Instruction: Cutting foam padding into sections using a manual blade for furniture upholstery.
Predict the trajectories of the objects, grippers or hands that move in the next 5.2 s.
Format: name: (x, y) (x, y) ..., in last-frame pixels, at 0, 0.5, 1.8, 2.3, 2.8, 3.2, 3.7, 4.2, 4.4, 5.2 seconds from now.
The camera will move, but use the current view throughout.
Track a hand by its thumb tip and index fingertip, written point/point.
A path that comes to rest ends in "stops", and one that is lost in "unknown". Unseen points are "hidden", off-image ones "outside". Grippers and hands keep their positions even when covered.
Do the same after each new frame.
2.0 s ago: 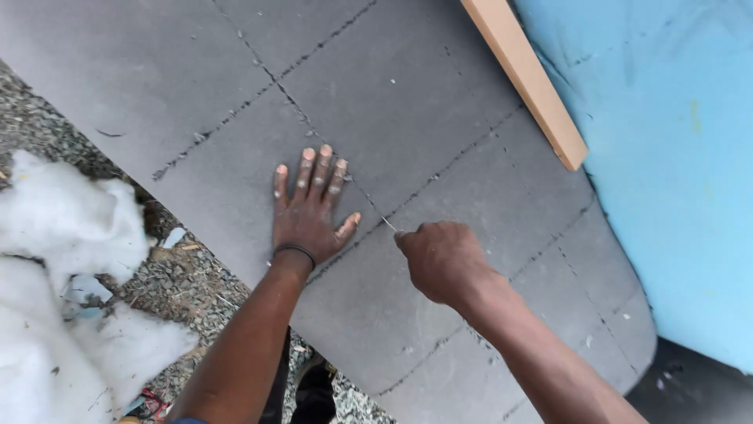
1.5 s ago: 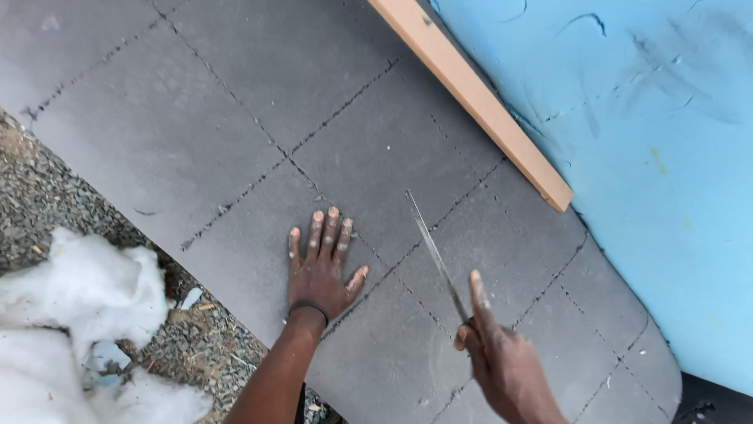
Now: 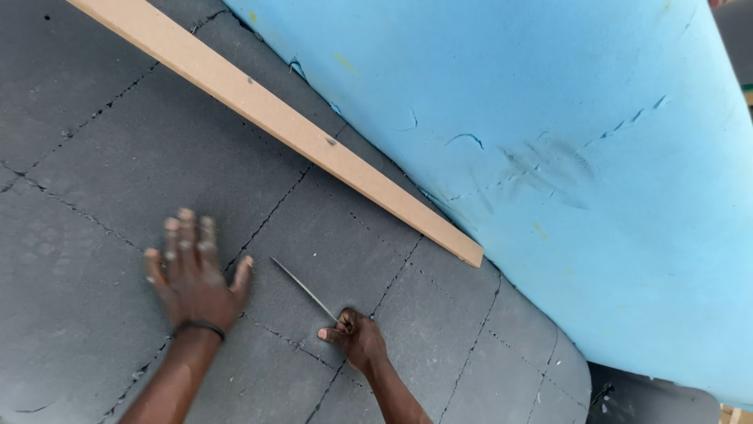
thin metal hacksaw blade: (309, 293) (319, 291) (351, 243) (432, 347) (363, 245) (294, 144) (311, 152) (310, 156) (310, 159) (106, 13)
long tan wooden strip: (265, 111) (265, 111) (226, 173) (362, 305) (289, 271) (216, 237) stops
left hand: (248, 259)/(205, 219) (245, 246)/(188, 207) (251, 248)/(194, 211) (245, 244)/(192, 207) (172, 218)/(94, 195) (204, 142)/(99, 55) (202, 105)/(88, 42) (203, 108)/(92, 44) (205, 110)/(94, 47) (88, 42)/outside
right hand: (318, 330)/(350, 333) (323, 331)/(357, 330) (371, 312)/(385, 285) (421, 383)/(442, 361) unknown

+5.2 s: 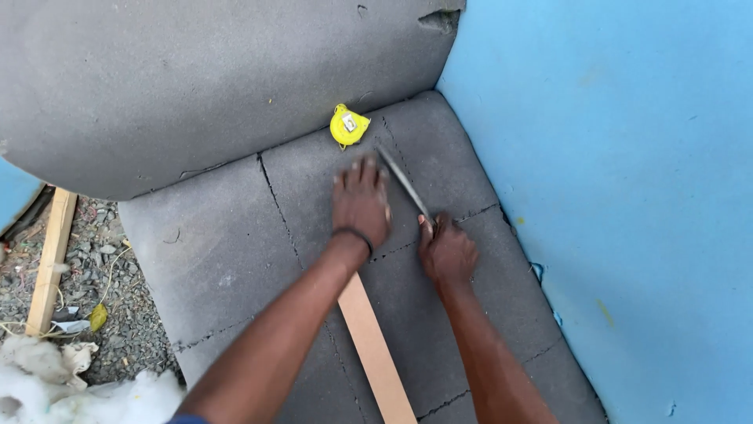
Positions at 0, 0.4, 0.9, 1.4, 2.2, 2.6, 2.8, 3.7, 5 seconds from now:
thin metal hacksaw blade: (408, 188) (417, 182) (420, 186) (418, 179) (407, 101) (389, 93) (384, 95) (396, 104) (384, 107)
yellow tape measure: (347, 126) (346, 129) (276, 164) (270, 180) stops
left hand: (388, 207)/(384, 172) (363, 155)/(375, 137) (292, 188)/(293, 169) (397, 184)/(372, 116) (390, 180)/(374, 122) (387, 175)/(374, 122) (386, 171)/(376, 120) (389, 169)/(376, 120) (379, 156)/(375, 117)
right hand: (422, 217)/(437, 235) (428, 209)/(440, 236) (428, 210)/(440, 238) (442, 205)/(440, 241) (448, 107)/(435, 117) (428, 85)/(434, 110) (415, 92)/(425, 110) (427, 114)/(414, 112) (401, 98)/(411, 112)

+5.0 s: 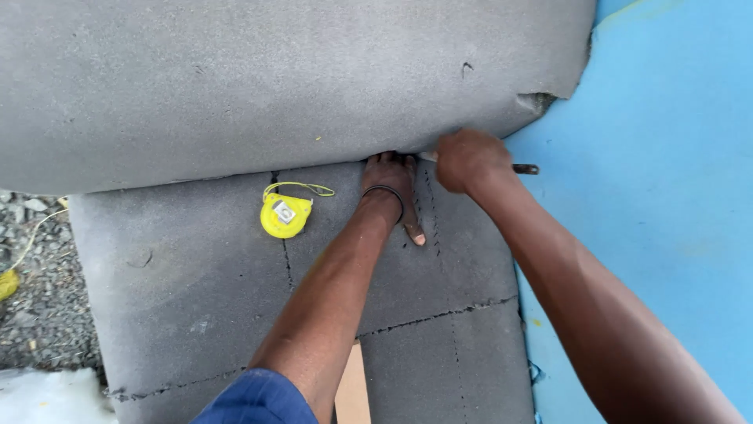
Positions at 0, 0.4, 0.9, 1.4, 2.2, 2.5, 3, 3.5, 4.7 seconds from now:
thin metal hacksaw blade: (433, 157) (432, 150) (428, 155) (435, 157) (440, 162) (432, 163) (423, 164) (425, 165) (443, 206)
left hand: (412, 209)/(418, 161) (417, 207)/(423, 157) (418, 221)/(411, 162) (415, 209)/(417, 157) (430, 245)/(412, 160) (432, 247)/(416, 160) (430, 244)/(414, 161) (432, 244)/(416, 158) (443, 261)/(425, 191)
right hand: (455, 153)/(462, 174) (446, 163)/(453, 177) (449, 176)/(448, 195) (453, 162)/(456, 165) (451, 169)/(456, 168) (441, 175)/(446, 176) (437, 174)/(444, 176) (438, 174)/(445, 171) (450, 224)/(452, 220)

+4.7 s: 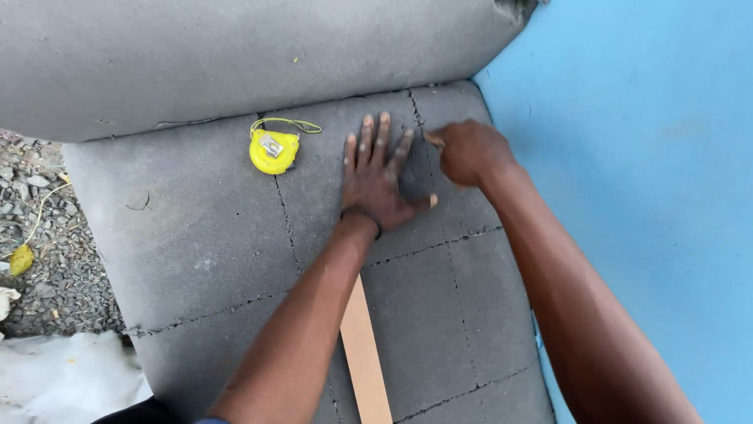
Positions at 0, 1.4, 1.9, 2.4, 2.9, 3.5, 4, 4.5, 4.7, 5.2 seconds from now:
thin metal hacksaw blade: (428, 137) (422, 135) (426, 147) (423, 135) (424, 146) (429, 158) (426, 165) (435, 179) (431, 176) (428, 184)
left hand: (433, 193)/(409, 122) (423, 178)/(408, 130) stops
right hand: (436, 152)/(439, 151) (437, 148)/(437, 144) (434, 162)/(442, 165) (432, 146)/(437, 141) (435, 159)/(440, 159) (441, 170)/(445, 177) (437, 179)/(435, 183) (447, 209)/(449, 209) (436, 188)/(439, 191) (441, 196)/(444, 210)

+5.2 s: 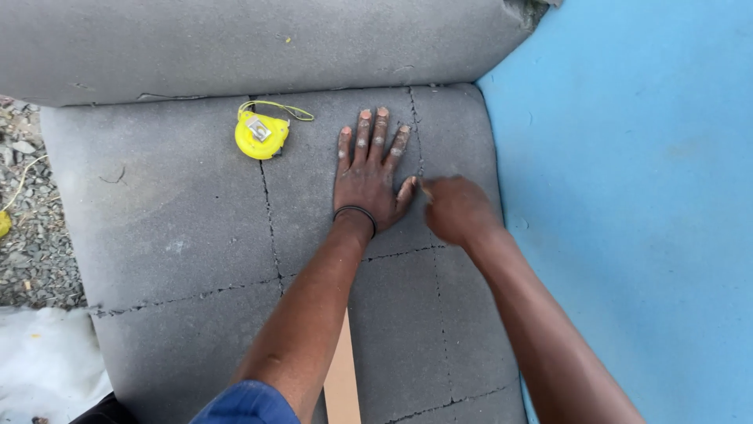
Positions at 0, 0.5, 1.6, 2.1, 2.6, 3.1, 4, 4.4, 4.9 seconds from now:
thin metal hacksaw blade: (422, 186) (413, 183) (429, 214) (433, 221) (434, 230) (437, 241) (431, 257) (438, 279) (436, 264)
left hand: (416, 180)/(406, 129) (412, 179)/(406, 128) (411, 178)/(405, 128) (413, 178)/(406, 129) (413, 179)/(406, 129) (415, 178)/(407, 128) (414, 179)/(405, 128) (416, 179)/(406, 127) (443, 248)/(413, 192)
right hand: (434, 200)/(436, 215) (428, 197)/(430, 208) (432, 234)/(431, 234) (441, 245)/(435, 237) (443, 255)/(436, 244) (448, 272)/(441, 260) (442, 293)/(432, 259) (453, 311)/(440, 276) (435, 302)/(440, 293)

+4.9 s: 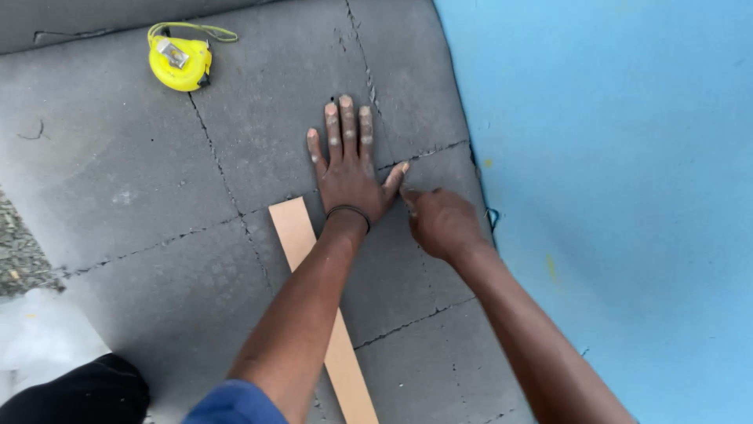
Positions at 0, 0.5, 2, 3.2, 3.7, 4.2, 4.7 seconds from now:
thin metal hacksaw blade: (404, 192) (405, 209) (410, 232) (424, 264) (422, 270) (421, 270) (425, 276)
right hand: (407, 229)/(413, 222) (409, 235)/(407, 224) (418, 263)/(419, 248) (451, 296)/(427, 265) (442, 301)/(425, 267) (444, 305)/(425, 274) (443, 315)/(425, 282)

